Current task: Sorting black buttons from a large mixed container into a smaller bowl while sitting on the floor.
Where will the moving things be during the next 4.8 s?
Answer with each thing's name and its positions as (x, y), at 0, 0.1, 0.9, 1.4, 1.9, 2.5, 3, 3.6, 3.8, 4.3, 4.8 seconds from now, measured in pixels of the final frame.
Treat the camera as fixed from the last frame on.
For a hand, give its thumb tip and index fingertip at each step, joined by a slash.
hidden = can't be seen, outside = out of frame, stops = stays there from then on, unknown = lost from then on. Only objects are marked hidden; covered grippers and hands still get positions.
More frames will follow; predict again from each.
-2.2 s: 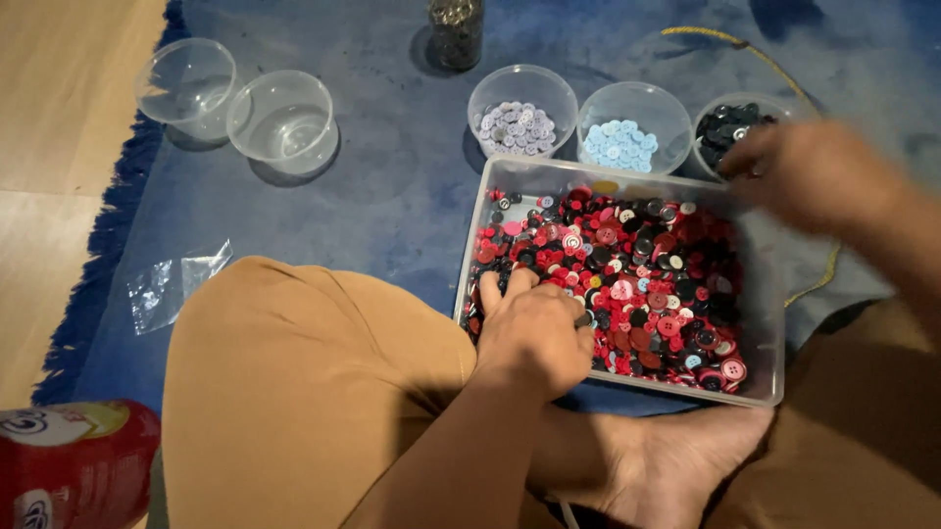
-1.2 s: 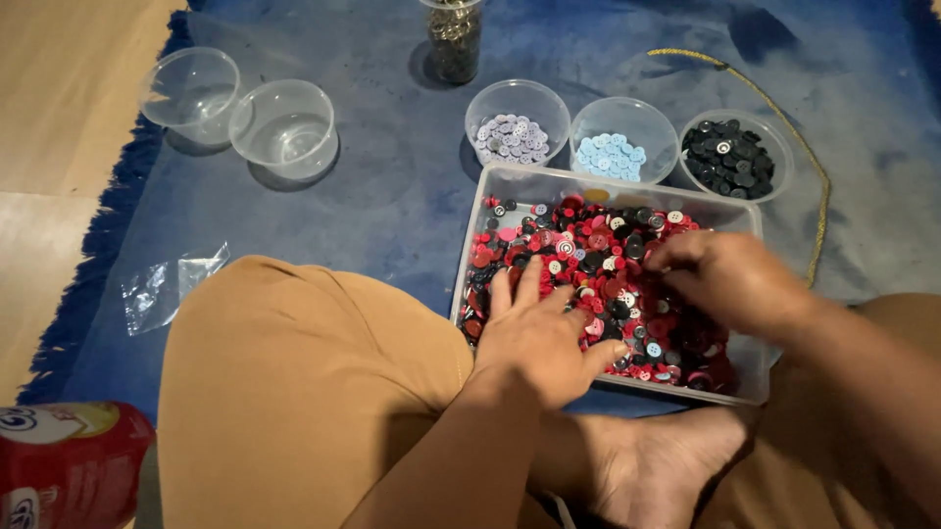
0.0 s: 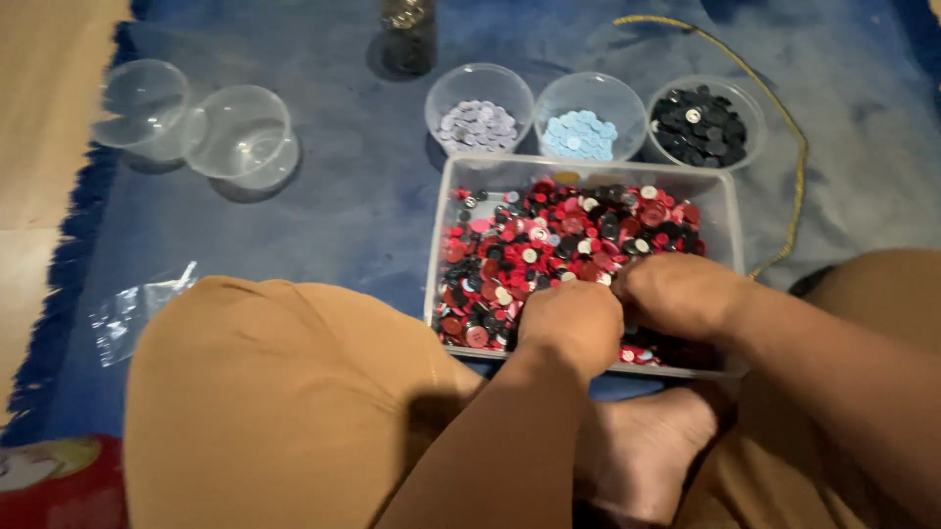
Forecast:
left hand: (595, 323)/(597, 332) (590, 316)/(592, 327) (590, 320)/(609, 330) (612, 317)/(615, 332) (597, 310)/(598, 328) (598, 309)/(611, 297) (595, 306)/(604, 290) (581, 313)/(588, 297) (588, 338)/(565, 343) (583, 342)/(574, 341) (601, 339)/(598, 348)
right hand: (627, 312)/(630, 311) (638, 300)/(631, 305) (644, 315)/(638, 308) (658, 315)/(657, 319) (638, 339)/(636, 337) (635, 320)/(634, 319) (625, 326)/(625, 319) (756, 135)/(750, 132) (696, 212)/(685, 211) (664, 326)/(668, 319) (628, 364)/(635, 348)

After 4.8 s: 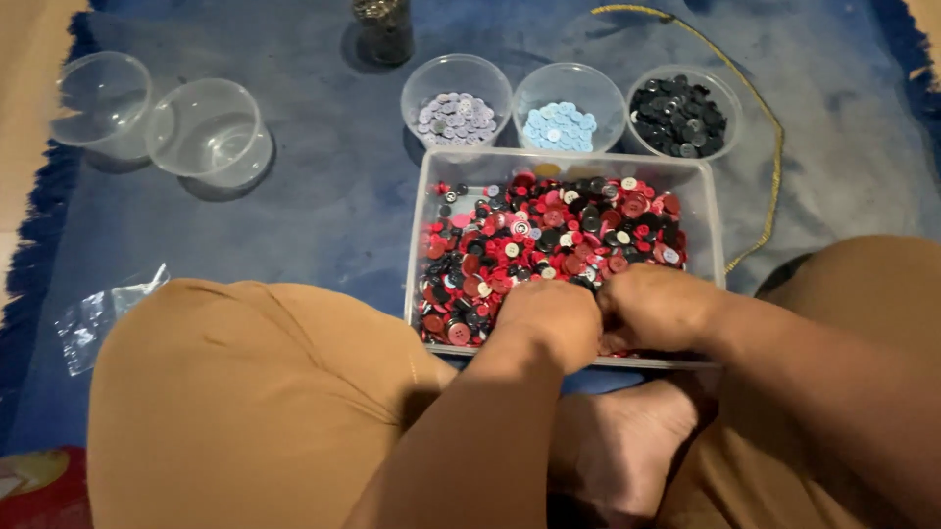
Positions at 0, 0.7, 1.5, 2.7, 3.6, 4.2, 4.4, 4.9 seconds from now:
left hand: (581, 329)/(577, 339) (547, 300)/(559, 315) (557, 303)/(565, 281) (539, 336)/(559, 310) (550, 328)/(567, 320) (542, 310)/(563, 308) (545, 292)/(548, 300) (548, 289)/(552, 293)
right hand: (608, 354)/(614, 337) (618, 294)/(619, 293) (587, 290)/(593, 299) (707, 157)/(695, 149) (608, 338)/(606, 326) (585, 333)/(587, 326) (588, 326)/(599, 317) (625, 283)/(621, 282)

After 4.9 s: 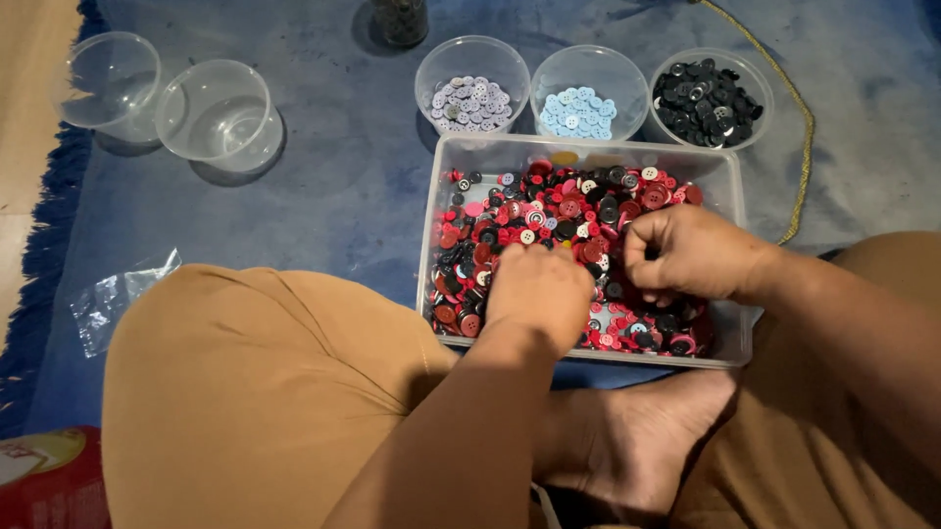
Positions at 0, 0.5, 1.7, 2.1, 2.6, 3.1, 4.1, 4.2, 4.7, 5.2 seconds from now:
left hand: (562, 284)/(566, 289) (545, 281)/(559, 293) (579, 295)/(593, 307) (583, 311)/(579, 313) (580, 333)/(560, 336) (579, 326)/(580, 319) (617, 342)/(576, 339) (618, 339)/(561, 352) (562, 290)/(560, 294) (565, 294)/(580, 303)
right hand: (642, 281)/(637, 280) (594, 314)/(588, 308) (607, 302)/(604, 291) (754, 113)/(757, 84) (679, 259)/(661, 252) (647, 311)/(640, 311) (658, 280)/(650, 274) (676, 251)/(668, 252) (778, 99)/(771, 95) (609, 306)/(595, 300)

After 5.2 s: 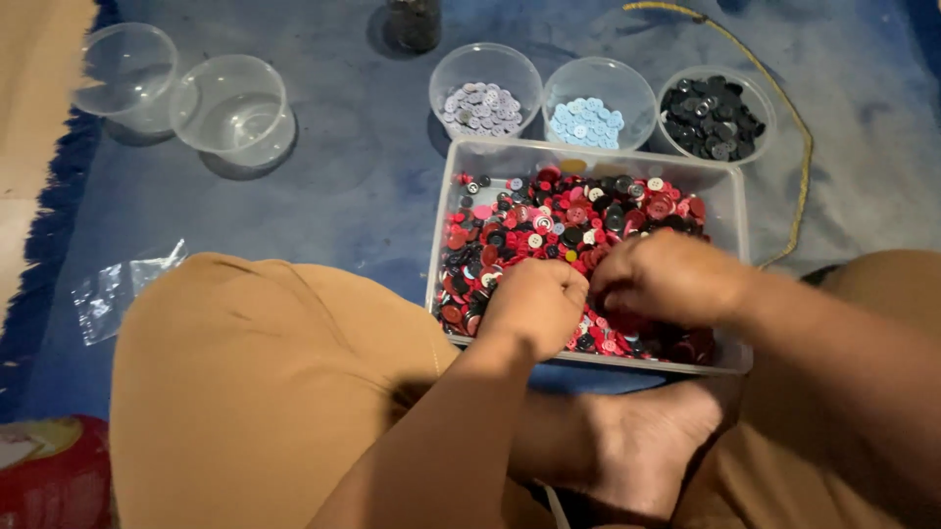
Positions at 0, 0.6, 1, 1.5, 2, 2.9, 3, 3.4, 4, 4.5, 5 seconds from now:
left hand: (573, 292)/(587, 301) (557, 283)/(564, 281) (566, 295)/(567, 280) (557, 289)/(560, 278) (554, 290)/(568, 277) (587, 302)/(575, 312) (598, 296)/(594, 302) (587, 296)/(598, 305) (585, 303)/(580, 262) (585, 314)/(576, 278) (581, 310)/(583, 288)
right hand: (616, 305)/(601, 299) (590, 295)/(572, 281) (582, 294)/(571, 278) (599, 290)/(590, 274) (630, 246)/(624, 241) (660, 310)/(666, 311) (661, 295)/(661, 302) (628, 288)/(628, 282) (608, 315)/(598, 304) (776, 118)/(777, 107) (681, 324)/(682, 321)

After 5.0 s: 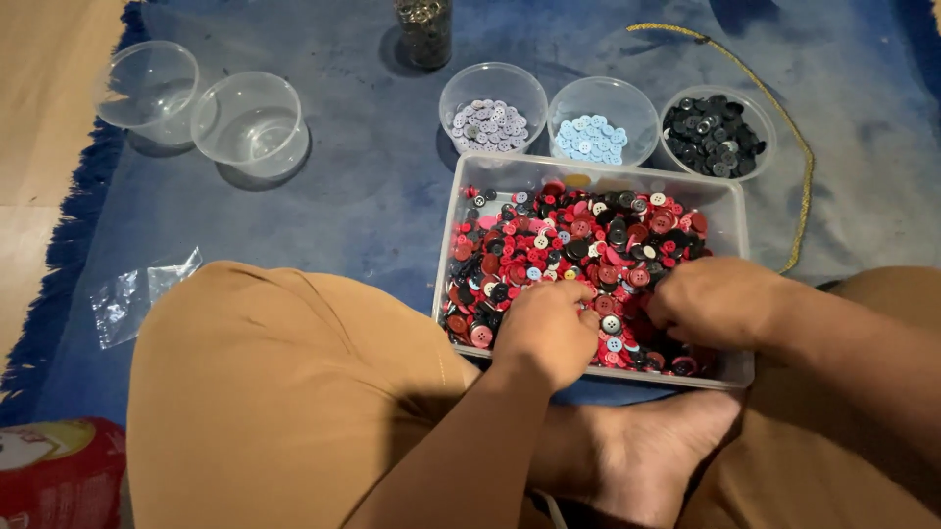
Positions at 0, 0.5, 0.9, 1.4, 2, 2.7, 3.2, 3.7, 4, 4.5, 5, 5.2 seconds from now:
left hand: (583, 318)/(586, 297) (599, 322)/(599, 316) (614, 352)/(608, 355) (608, 352)/(597, 365) (600, 338)/(591, 330) (579, 313)/(588, 328) (576, 331)/(589, 333) (584, 319)/(589, 325) (580, 328)/(591, 325) (585, 330)/(598, 323) (586, 333)/(596, 328) (588, 337)/(594, 330)
right hand: (683, 334)/(685, 331) (615, 313)/(619, 314) (695, 217)/(685, 213) (662, 319)/(651, 312) (616, 329)/(618, 337) (705, 208)/(697, 200) (692, 231)/(681, 217) (649, 359)/(639, 351) (644, 329)/(638, 328) (633, 357)/(635, 346) (614, 356)/(629, 343) (604, 346)/(621, 337)

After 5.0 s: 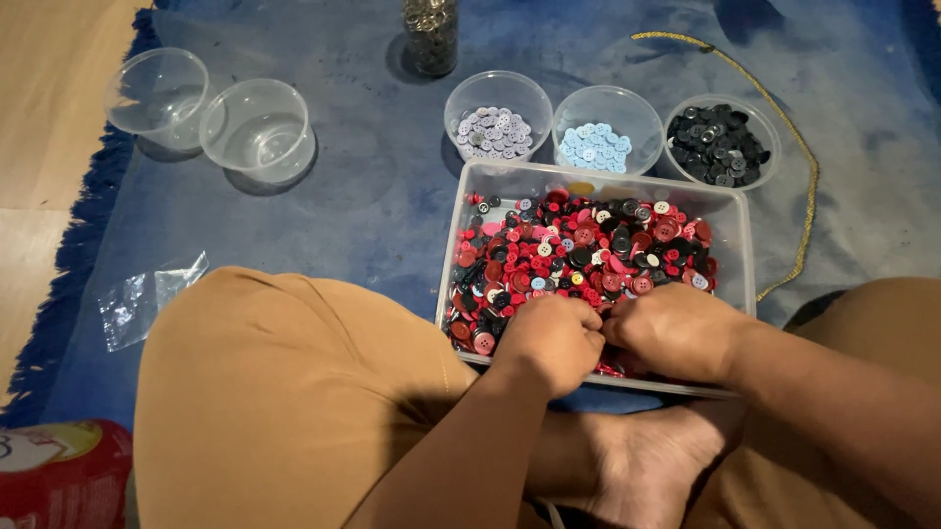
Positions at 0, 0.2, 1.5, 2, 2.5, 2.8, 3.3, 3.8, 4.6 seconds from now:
light blue button: hidden hidden hidden hidden (611, 309) (602, 312) (607, 310) (621, 284) hidden
left hand: (591, 337)/(602, 331) (593, 341)/(600, 334) (585, 331)/(602, 334) (584, 328)/(581, 334) (588, 311)/(594, 326) (589, 310)/(597, 321) (595, 306)/(600, 315) (604, 279)/(616, 299) (606, 322)/(602, 323)
right hand: (619, 360)/(635, 347) (609, 350)/(626, 341) (649, 340)/(639, 338) (618, 342)/(627, 333) (628, 324)/(624, 314) (613, 324)/(605, 309) (635, 304)/(638, 299) (643, 272)/(639, 274) (670, 315)/(657, 314)

